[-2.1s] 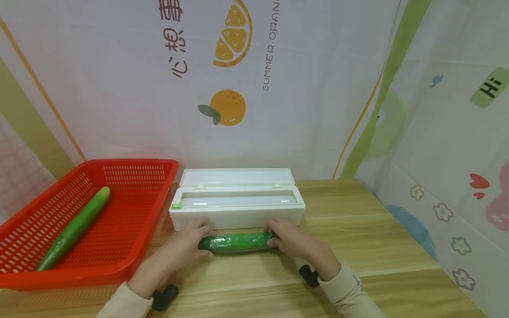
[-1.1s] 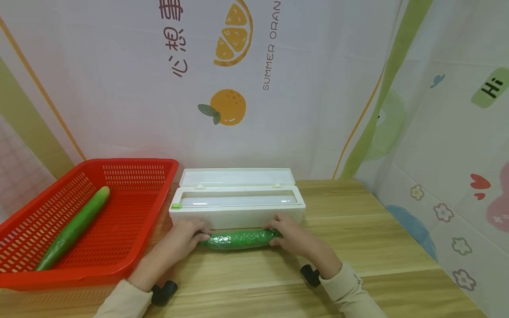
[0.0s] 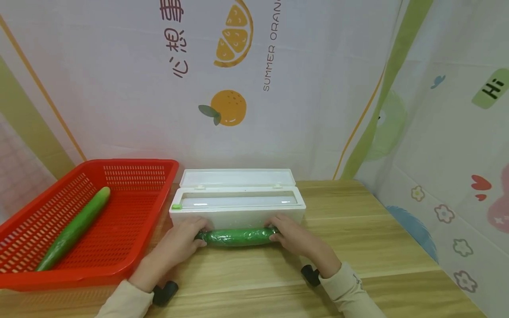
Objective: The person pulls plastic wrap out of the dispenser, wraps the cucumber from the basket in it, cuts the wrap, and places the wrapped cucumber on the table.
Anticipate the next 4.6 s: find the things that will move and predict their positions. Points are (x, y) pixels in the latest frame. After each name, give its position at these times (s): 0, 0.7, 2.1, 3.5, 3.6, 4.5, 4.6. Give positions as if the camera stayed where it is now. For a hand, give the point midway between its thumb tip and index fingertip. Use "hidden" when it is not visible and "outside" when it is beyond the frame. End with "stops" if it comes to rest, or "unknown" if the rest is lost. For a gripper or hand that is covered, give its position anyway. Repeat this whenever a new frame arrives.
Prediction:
left hand: (205, 239) (204, 236) (203, 238) (183, 227) stops
right hand: (264, 234) (264, 232) (253, 225) (176, 213) stops

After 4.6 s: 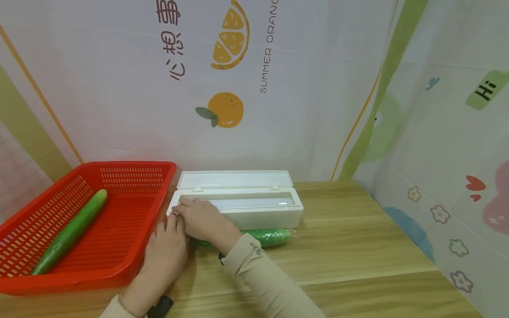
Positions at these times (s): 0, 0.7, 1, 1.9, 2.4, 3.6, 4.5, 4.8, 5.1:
right hand: (171, 216) (174, 217) (185, 219) (217, 212) (231, 209) (235, 207) (266, 207) (272, 207) (284, 208)

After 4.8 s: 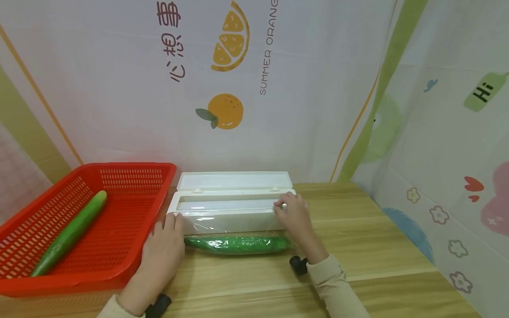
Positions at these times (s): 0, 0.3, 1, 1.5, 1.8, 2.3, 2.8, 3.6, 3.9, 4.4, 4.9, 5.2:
cucumber in clear plastic wrap: (238, 245) (238, 245) (238, 245) (238, 245) (239, 250) (239, 249) (239, 261) (238, 271) (237, 270) (237, 268) (237, 266) (236, 264)
left hand: (174, 231) (175, 231) (175, 229) (175, 229) (175, 228) (186, 221) (209, 255) (215, 277) (214, 271) (214, 276) (212, 273) (209, 270)
right hand: (272, 208) (283, 208) (289, 208) (270, 220) (250, 252) (251, 250) (253, 262) (252, 265) (253, 274) (251, 266) stops

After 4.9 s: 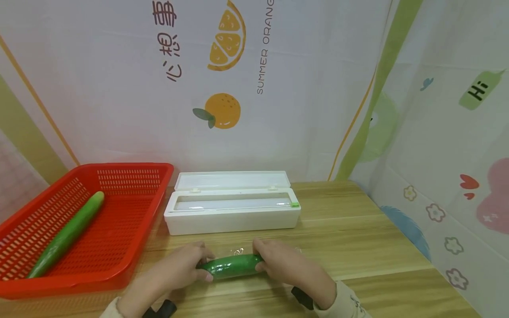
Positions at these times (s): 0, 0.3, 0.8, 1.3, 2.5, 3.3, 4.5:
cucumber in clear plastic wrap: (235, 266) (234, 263) (233, 261) (234, 253) (238, 249) (241, 247) (246, 229)
left hand: (210, 272) (207, 270) (206, 270) (207, 256) (205, 253) (207, 256) (204, 240)
right hand: (252, 264) (252, 264) (254, 257) (258, 252) (263, 244) (269, 238) (285, 219)

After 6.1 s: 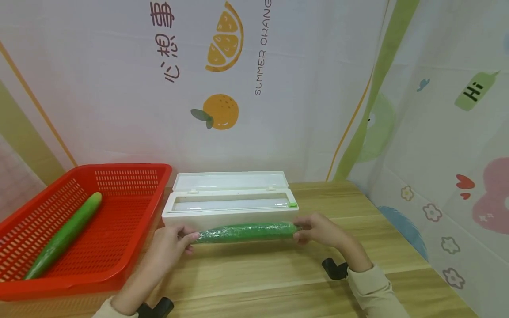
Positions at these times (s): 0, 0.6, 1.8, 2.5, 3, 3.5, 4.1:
cucumber in clear plastic wrap: (244, 232) (243, 242) (240, 249) (267, 221) (297, 195) (338, 200) (349, 210)
left hand: (194, 239) (199, 249) (190, 226) (182, 225) stops
right hand: (289, 233) (290, 241) (271, 252) (294, 231) (317, 213) (344, 214) (354, 226)

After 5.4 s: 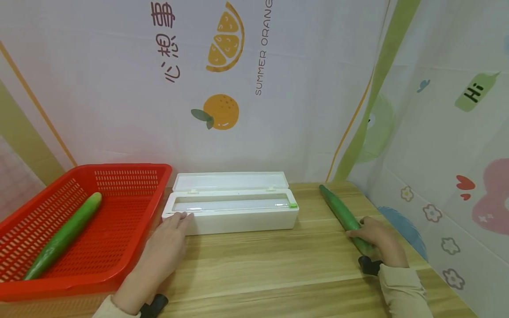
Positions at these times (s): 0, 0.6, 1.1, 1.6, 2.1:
left hand: (184, 227) (185, 226) (185, 227) (182, 223) (169, 210)
right hand: (352, 228) (350, 227) (341, 215) (273, 212) (176, 247)

